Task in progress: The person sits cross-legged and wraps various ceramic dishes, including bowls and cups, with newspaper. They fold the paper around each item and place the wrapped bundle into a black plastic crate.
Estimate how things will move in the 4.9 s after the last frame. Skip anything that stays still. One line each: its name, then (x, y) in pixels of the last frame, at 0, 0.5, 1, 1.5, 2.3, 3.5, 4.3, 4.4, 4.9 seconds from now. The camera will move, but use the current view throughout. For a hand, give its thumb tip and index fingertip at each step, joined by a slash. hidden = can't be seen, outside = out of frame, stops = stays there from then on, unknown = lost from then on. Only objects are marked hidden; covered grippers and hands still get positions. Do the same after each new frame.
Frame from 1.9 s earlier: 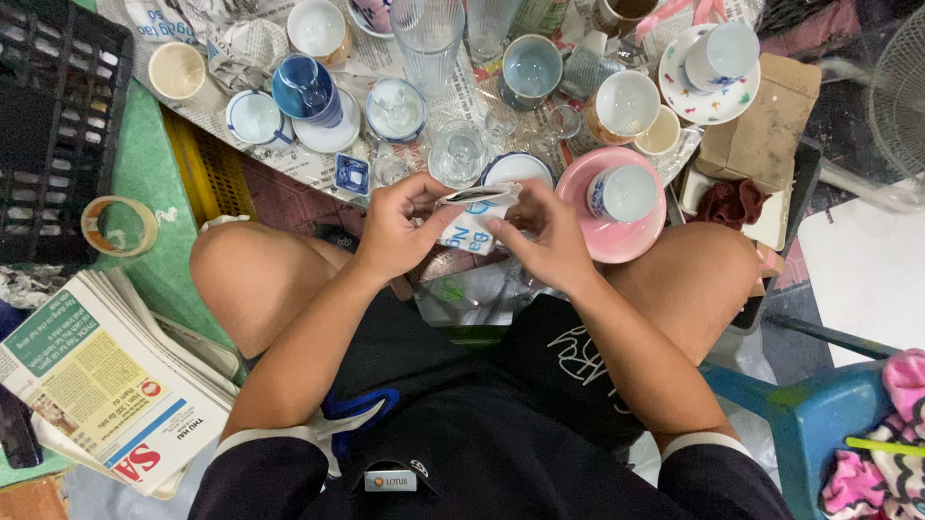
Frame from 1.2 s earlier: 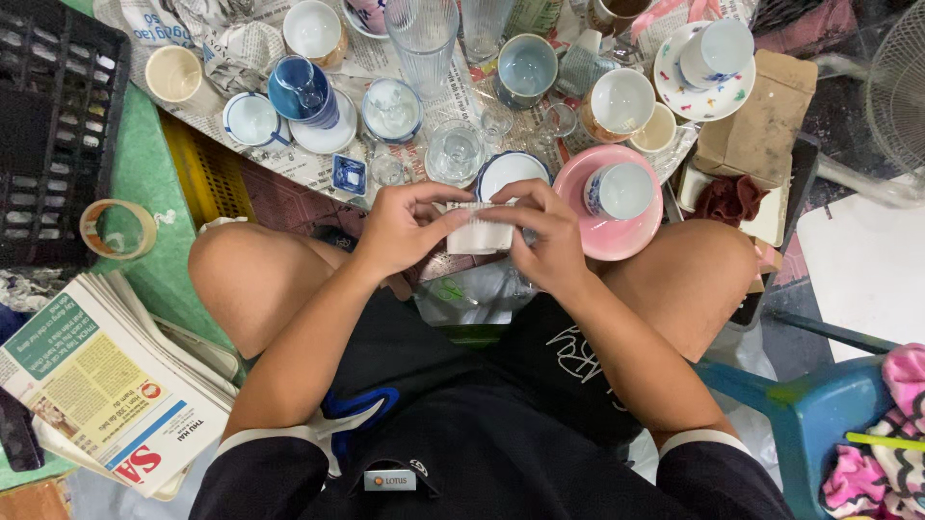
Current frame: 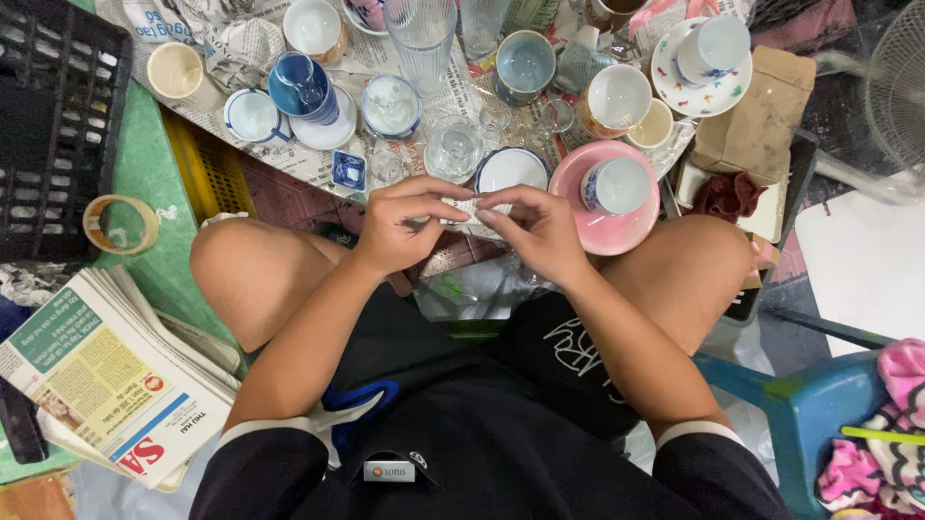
small folded newspaper piece: (468, 215) (413, 238) outside hidden hidden hidden hidden hidden hidden
newspaper sheet with blue headlines: (243, 53) (243, 53) (243, 53) (243, 53) (253, 46) outside (491, 205) (489, 207) (469, 217)
left hand: (444, 214)/(465, 211) (401, 247)/(399, 231) outside outside (253, 62)/(243, 3) (215, 12)/outside (448, 246)/(449, 195) (453, 242)/(446, 187) (418, 185)/(420, 168)
right hand: (485, 217)/(479, 201) (448, 249)/(438, 229) (359, 311)/(334, 267) (355, 313)/(333, 269) (372, 312)/(355, 274) (389, 292)/(377, 253) (547, 217)/(544, 145) (533, 221)/(538, 147) (526, 219)/(509, 164)

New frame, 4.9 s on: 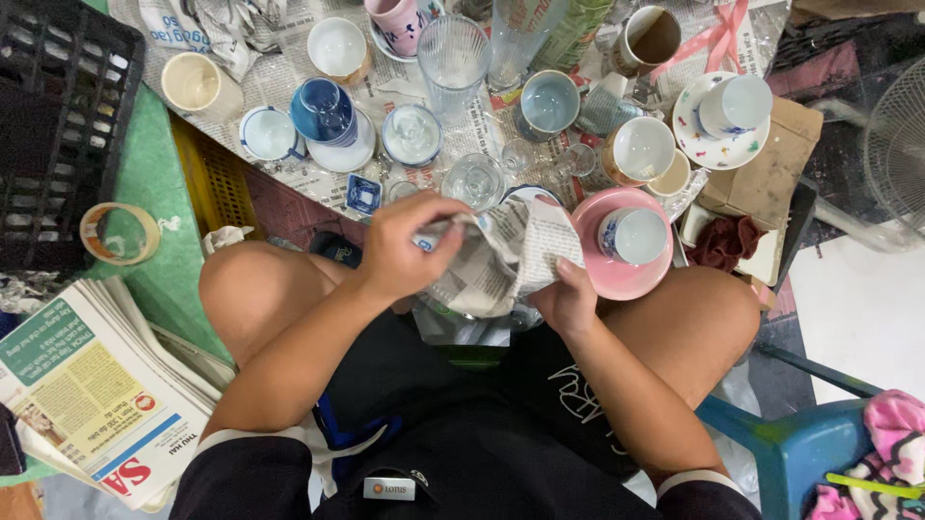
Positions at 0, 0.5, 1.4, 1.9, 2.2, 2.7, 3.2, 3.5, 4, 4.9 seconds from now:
newspaper sheet with blue headlines: (506, 257) (505, 258) (511, 249) (469, 242) (469, 241) (463, 248) (468, 247) (492, 253) (519, 232) (485, 252)
white cup with pale blue pattern: hidden hidden (444, 232) outside (330, 5) (337, 28) (336, 39) stops
left hand: (461, 226)/(464, 210) (447, 240)/(452, 220) (417, 265)/(413, 238) (301, 19)/outside (323, 41)/(322, 20) (339, 50)/(341, 34) (438, 198)/(458, 109) (464, 221)/(513, 174) (477, 219)/(482, 166) (425, 167)/(425, 158)
right hand: (564, 263)/(540, 201) (575, 246)/(529, 220) (581, 231)/(549, 209) (565, 231)/(536, 204) (569, 230)/(536, 207) (568, 229)/(529, 211) (582, 244)/(538, 197) (577, 244)/(559, 181) (526, 257)/(597, 186) (572, 216)/(582, 220)

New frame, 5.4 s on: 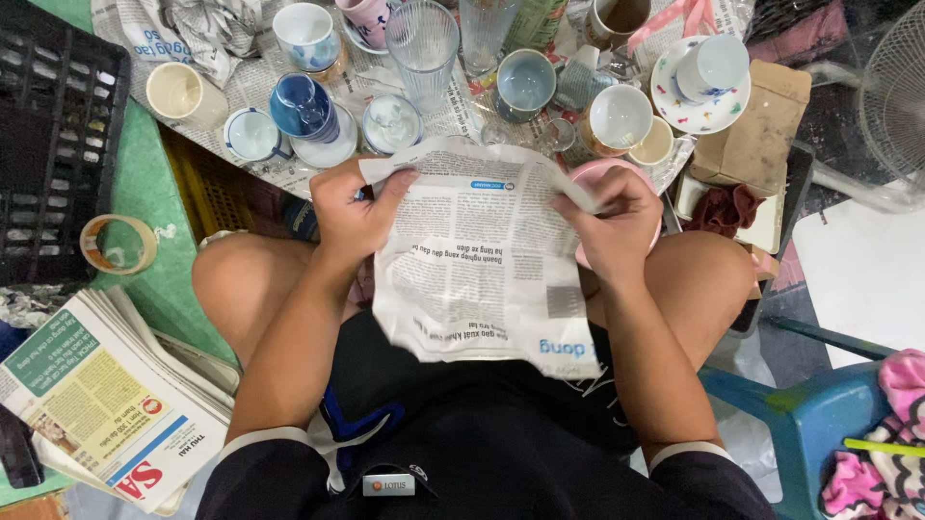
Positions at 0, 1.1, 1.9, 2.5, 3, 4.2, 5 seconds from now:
newspaper sheet with blue headlines: (481, 253) (495, 238) (469, 249) (488, 254) (485, 259) (482, 224) (475, 233)
left hand: (410, 172)/(401, 163) (416, 208)/(419, 179) (368, 207)/(397, 211) (471, 247)/(463, 232) (436, 233)/(427, 227) (444, 203)/(444, 201) (411, 205)/(446, 208)
right hand: (556, 200)/(593, 207) (570, 198)/(574, 175) (537, 211)/(553, 167) (500, 254)/(513, 207) (570, 201)/(566, 194) (525, 206)/(531, 201) (521, 212)/(525, 186)

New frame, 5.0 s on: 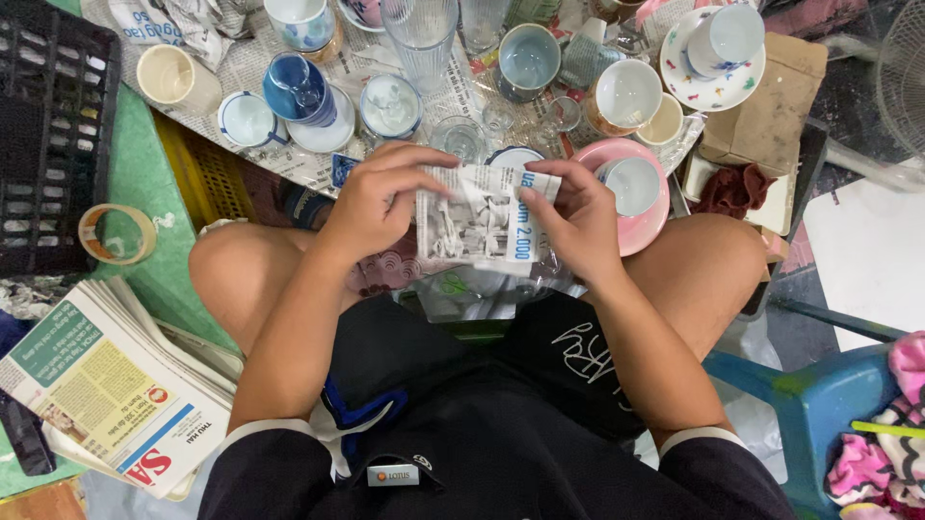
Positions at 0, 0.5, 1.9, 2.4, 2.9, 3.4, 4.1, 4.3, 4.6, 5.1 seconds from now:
newspaper sheet with blue headlines: (477, 217) (481, 252) (488, 193) (497, 219) (491, 212) (492, 221) (488, 207) (495, 219) (489, 216) (476, 218)
left hand: (410, 189)/(446, 191) (475, 219)/(468, 205) (463, 203)/(462, 191) (436, 199)/(451, 203) (425, 201)/(455, 186) (464, 209)/(464, 190) (470, 205)/(471, 185) (451, 210)/(479, 206) (454, 203)/(477, 205) (464, 195)/(466, 182)
right hand: (524, 194)/(529, 167) (514, 202)/(506, 196) (517, 207)/(515, 182) (530, 214)/(530, 214) (518, 205)/(536, 163) (536, 180)/(523, 180) (505, 209)/(504, 190) (509, 218)/(504, 208) (503, 213)/(495, 190) (506, 203)/(498, 188)

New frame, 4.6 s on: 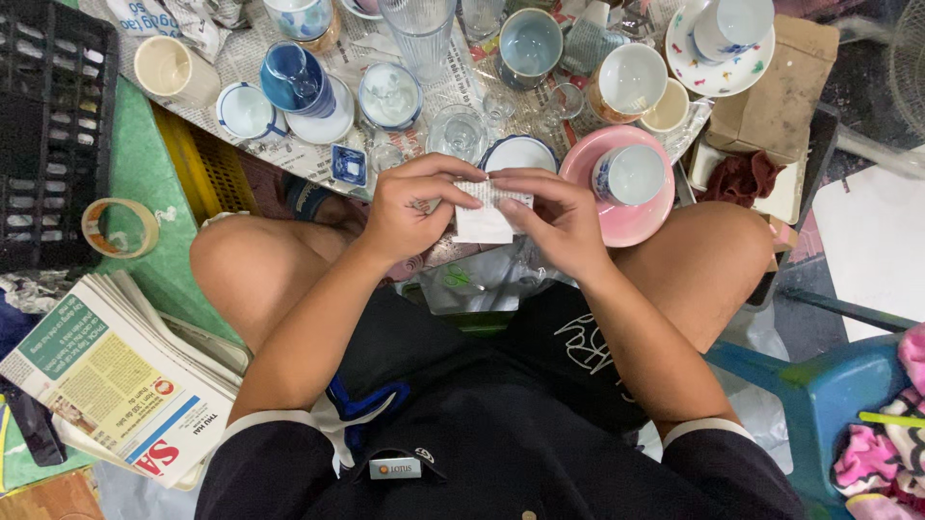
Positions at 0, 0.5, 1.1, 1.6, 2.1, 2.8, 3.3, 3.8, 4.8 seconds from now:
newspaper sheet with blue headlines: (488, 211) (476, 213) (91, 161) outside hidden hidden hidden hidden hidden
crumpled newspaper sheet: (210, 13) (210, 13) (210, 13) (210, 13) (210, 13) (210, 13) outside outside (493, 187)
left hand: (454, 198)/(476, 200) (463, 190)/(465, 177) (34, 183)/(16, 162) outside outside outside (206, 4)/outside (259, 9)/outside (474, 217)/(447, 149)
right hand: (503, 208)/(494, 185) (507, 198)/(499, 182) (401, 247)/(372, 206) (369, 257)/(347, 217) (337, 289)/(309, 248) (351, 303)/(326, 262) (361, 286)/(340, 256) (362, 268)/(343, 238) (525, 199)/(535, 149)

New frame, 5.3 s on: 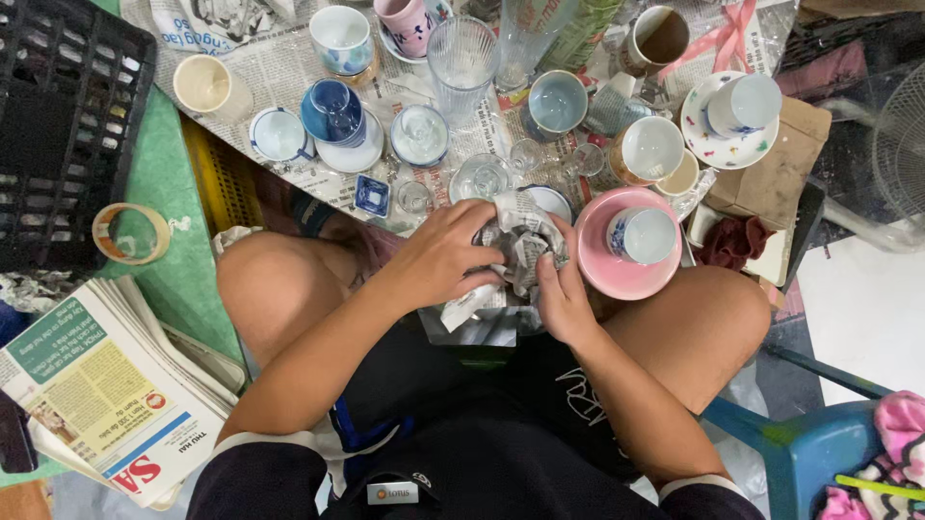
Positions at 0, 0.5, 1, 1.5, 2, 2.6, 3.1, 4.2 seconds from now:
crumpled newspaper sheet: (513, 257) (514, 268) (503, 273) (489, 269) (525, 268) (477, 267) (459, 279) (476, 319)
red cup with cream interior: hidden hidden hidden (515, 255) (505, 272) (297, 162) (259, 113) (273, 138)
left hand: (499, 289)/(502, 259) (500, 298)/(499, 264) (493, 288)/(482, 262) (471, 230)/(453, 215) (503, 313)/(516, 231) (314, 200)/(265, 121) (297, 134)/(228, 88) (457, 278)/(505, 255)
right hand: (546, 255)/(546, 219) (542, 257)/(542, 225) (562, 251)/(539, 223) (572, 250)/(553, 223) (563, 260)/(528, 243) (571, 265)/(537, 249) (547, 270)/(516, 255) (537, 273)/(500, 261)

